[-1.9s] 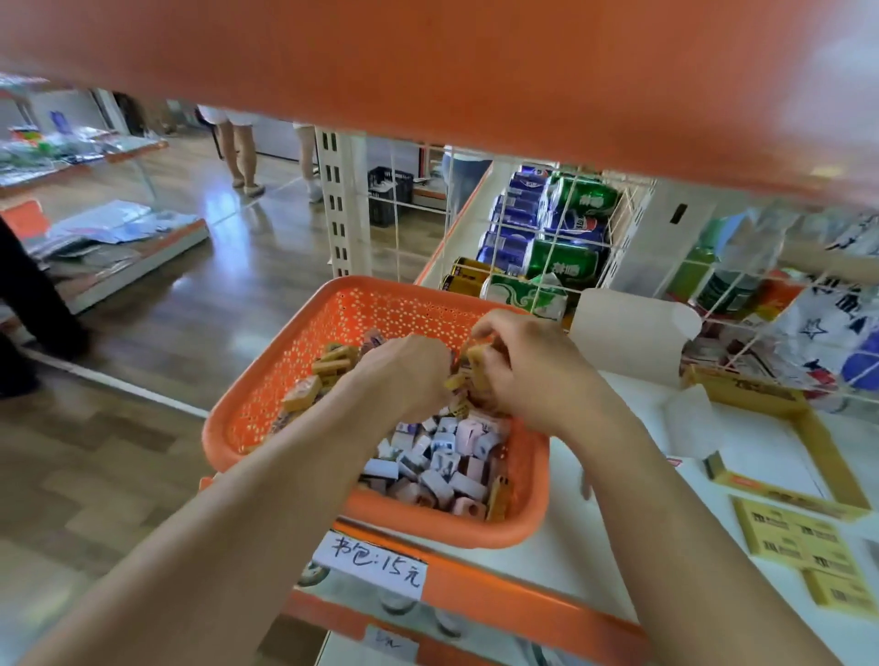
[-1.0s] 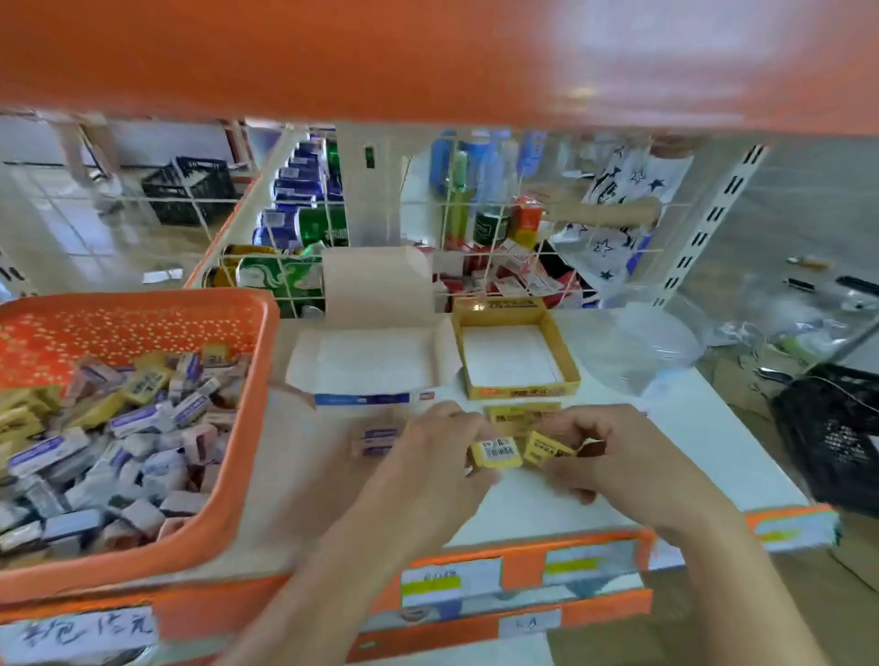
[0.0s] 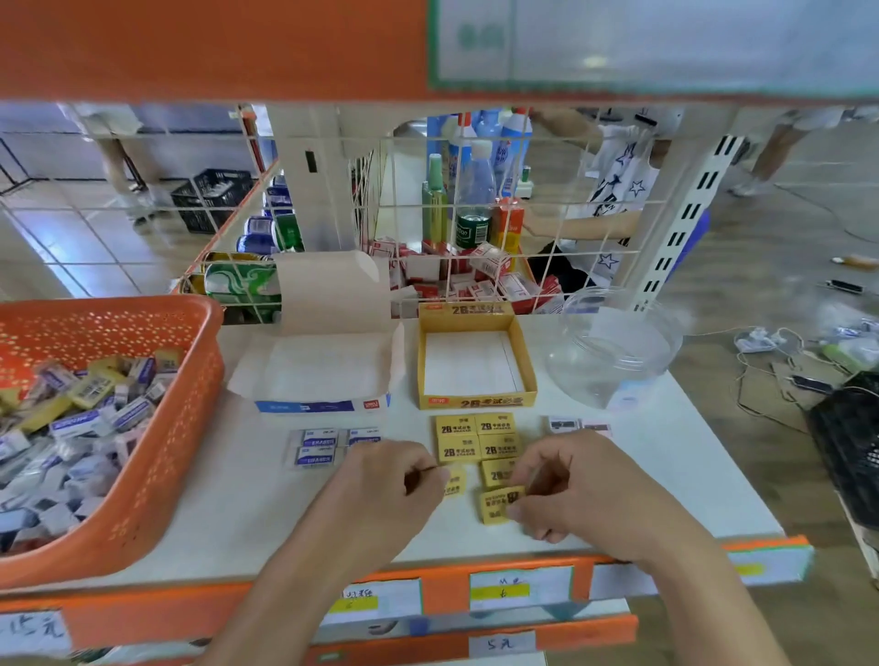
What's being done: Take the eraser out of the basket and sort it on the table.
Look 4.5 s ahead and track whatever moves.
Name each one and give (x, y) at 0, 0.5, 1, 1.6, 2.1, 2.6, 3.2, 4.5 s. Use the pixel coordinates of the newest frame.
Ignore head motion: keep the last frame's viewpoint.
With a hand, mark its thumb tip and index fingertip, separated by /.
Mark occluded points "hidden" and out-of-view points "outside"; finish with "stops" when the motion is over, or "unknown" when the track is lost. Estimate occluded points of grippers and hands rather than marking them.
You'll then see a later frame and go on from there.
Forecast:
yellow 2B eraser: (452, 479) (408, 452) (416, 468) (426, 466) (463, 477) (461, 472) hidden hidden
yellow 2B eraser: (501, 504) (452, 479) (450, 478) (462, 477) (507, 506) (512, 498) hidden (525, 497)
left hand: (447, 459)/(423, 499) (394, 439)/(367, 478) (405, 449)/(378, 487) (412, 441)/(400, 483) (482, 466)/(466, 464) (475, 473)/(455, 460) (215, 426)/(205, 395) (64, 369)/(71, 334)
right hand: (511, 511)/(513, 495) (445, 477)/(420, 448) (451, 483)/(433, 451) (460, 479)/(451, 451) (504, 528)/(514, 508) (507, 515)/(525, 489) (271, 447)/(258, 403) (161, 380)/(122, 364)

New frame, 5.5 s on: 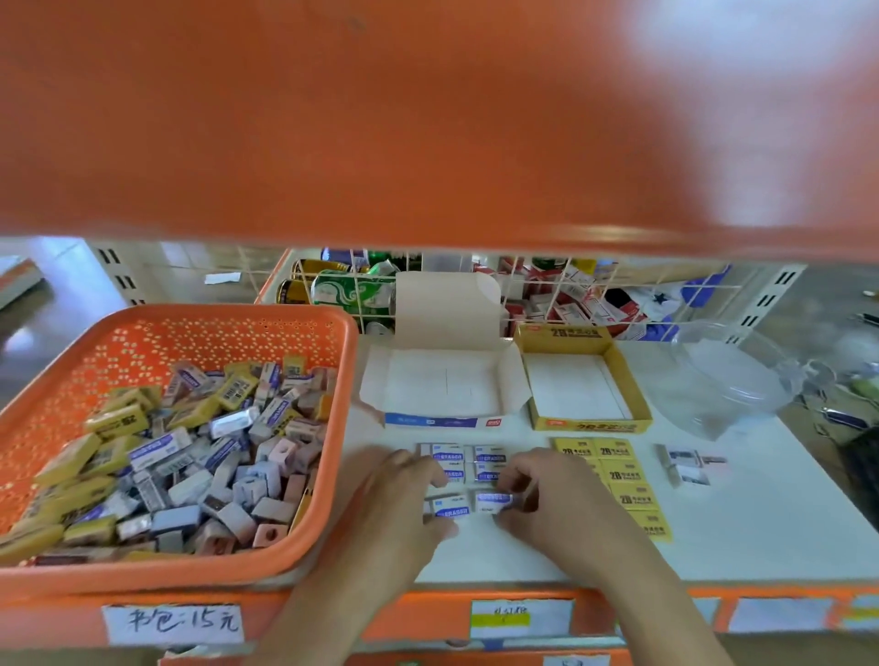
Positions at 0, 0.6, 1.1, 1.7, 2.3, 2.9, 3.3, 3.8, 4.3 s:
white and blue eraser: (494, 503) (505, 521) (510, 531) (493, 492) stops
pale blue pencil sharpener: hidden hidden hidden hidden hidden hidden hidden (296, 412) (728, 493)
pink pencil sharpener: hidden hidden hidden hidden hidden hidden hidden (361, 421) (780, 501)
left hand: (469, 512)/(460, 469) (462, 511)/(448, 490) (458, 510)/(447, 489) (450, 495)/(441, 479) (463, 450)/(471, 423) (219, 481)/(215, 484) (280, 480)/(248, 493) (335, 401)/(322, 403) (692, 490)/(714, 446)
right hand: (498, 505)/(492, 494) (496, 520)/(480, 483) (511, 509)/(505, 498) (486, 494)/(481, 471) (465, 440)/(462, 413) (283, 455)/(255, 453) (263, 449)/(252, 424) (399, 423)/(374, 402) (730, 508)/(737, 496)

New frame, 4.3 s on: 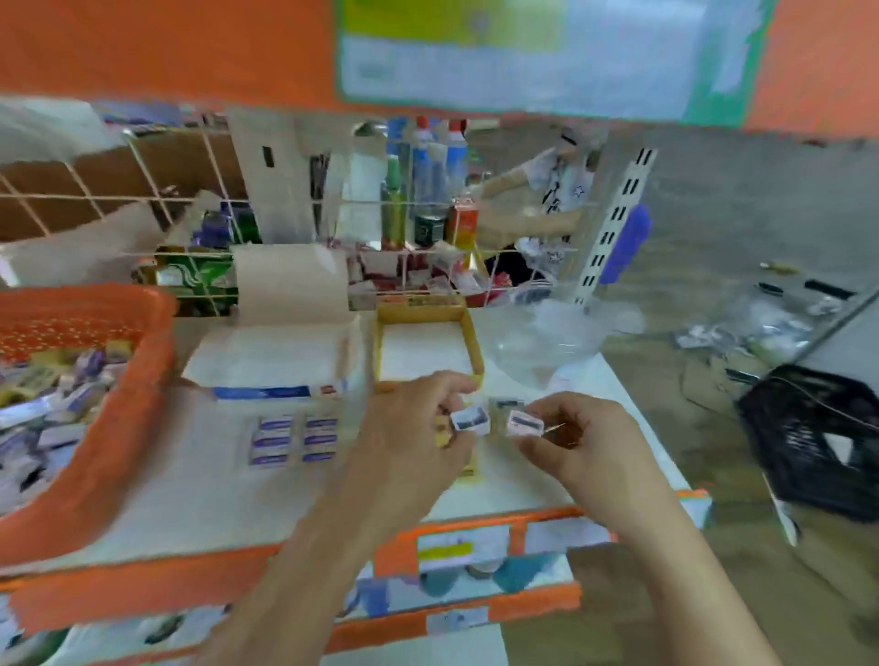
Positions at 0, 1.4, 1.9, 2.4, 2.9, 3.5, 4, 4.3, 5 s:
pale blue pencil sharpener: (470, 420) (508, 417) (509, 418) hidden hidden (510, 419) stops
white and blue eraser: hidden hidden hidden hidden hidden hidden (12, 330) (296, 391) (510, 428)
blue pencil sharpener: hidden hidden hidden hidden hidden hidden (191, 368) (375, 393) (565, 448)
left hand: (473, 426)/(486, 383) (533, 436)/(529, 397) (537, 430)/(528, 371) (252, 395)/(237, 328) outside outside (55, 324)/(83, 318) (301, 378)/(328, 377) (504, 432)/(513, 413)
right hand: (517, 442)/(515, 429) (543, 424)/(528, 390) (544, 427)/(532, 391) (345, 387)/(309, 338) (30, 419)/(25, 420) (33, 434)/(19, 440) (168, 378)/(185, 383) (360, 385)/(372, 423) (574, 447)/(553, 435)

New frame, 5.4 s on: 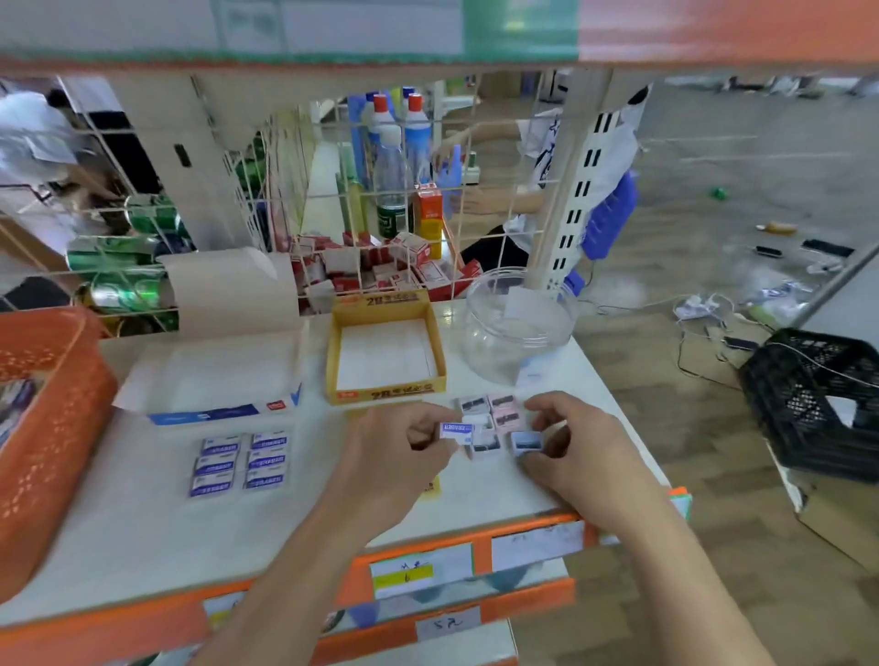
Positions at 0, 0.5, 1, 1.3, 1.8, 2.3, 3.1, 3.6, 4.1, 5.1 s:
white and blue eraser: (457, 433) (421, 432) (262, 477) (259, 495) (247, 519) (257, 515) (253, 493) stops
white pencil sharpener: hidden hidden hidden hidden hidden hidden hidden hidden outside (494, 471)
pale pink pencil sharpener: hidden hidden hidden hidden hidden hidden hidden hidden outside (524, 464)
left hand: (448, 435)/(463, 416) (412, 438)/(419, 408) (251, 486)/(264, 465) (231, 497)/(228, 469) (236, 516)/(205, 526) (197, 513)/(184, 518) (72, 431)/(79, 421) outside outside (511, 472)/(505, 445)
right hand: (524, 456)/(519, 407) (499, 439)/(485, 391) (265, 478)/(266, 466) (264, 494)/(265, 489) (215, 543)/(246, 526) (240, 517)/(235, 486) (114, 456)/(75, 427) outside outside (519, 473)/(535, 462)

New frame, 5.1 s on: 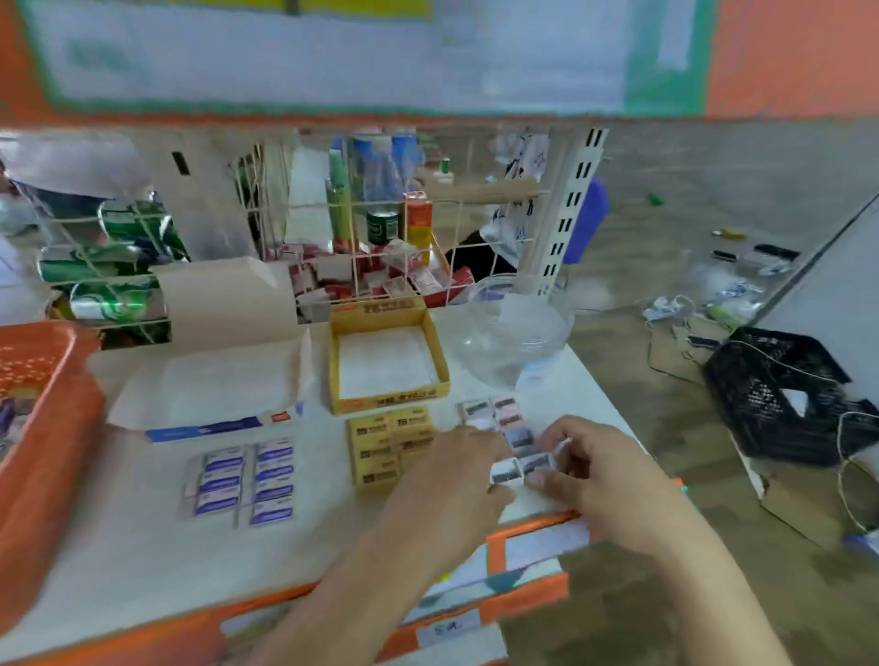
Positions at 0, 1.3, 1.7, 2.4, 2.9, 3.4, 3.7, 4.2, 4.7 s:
pale blue pencil sharpener: hidden hidden hidden hidden hidden outside (52, 410) (436, 407) (532, 394)
white pencil sharpener: hidden hidden hidden hidden hidden outside (137, 423) (511, 407) (568, 394)
left hand: (520, 472)/(512, 447) (530, 465)/(500, 421) (527, 460)/(497, 415) outside outside outside (72, 429)/(72, 407) (457, 413)/(454, 399) (542, 396)/(535, 377)
right hand: (526, 473)/(542, 462) (525, 467)/(533, 443) (524, 457)/(532, 434) outside outside outside (142, 410)/(112, 403) (501, 410)/(501, 392) (565, 398)/(567, 390)

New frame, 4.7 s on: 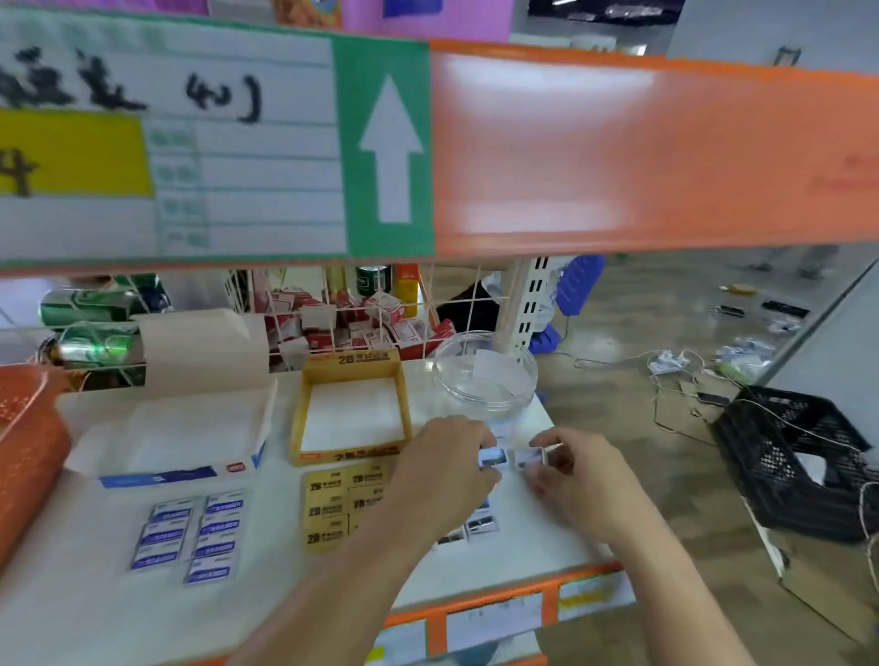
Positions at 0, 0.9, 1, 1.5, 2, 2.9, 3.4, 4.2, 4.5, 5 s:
left hand: (501, 459)/(496, 438) (512, 451)/(496, 429) (512, 454)/(494, 427) (500, 445)/(494, 442) (494, 451)/(486, 441) (489, 444)/(485, 434) (340, 410)/(346, 375) outside outside (140, 514)/(113, 482)
right hand: (527, 461)/(527, 453) (542, 444)/(534, 460) (541, 446)/(531, 458) (532, 443)/(520, 462) (511, 462)/(516, 453) (525, 461)/(501, 442) (388, 442)/(352, 409) outside outside (233, 472)/(236, 432)

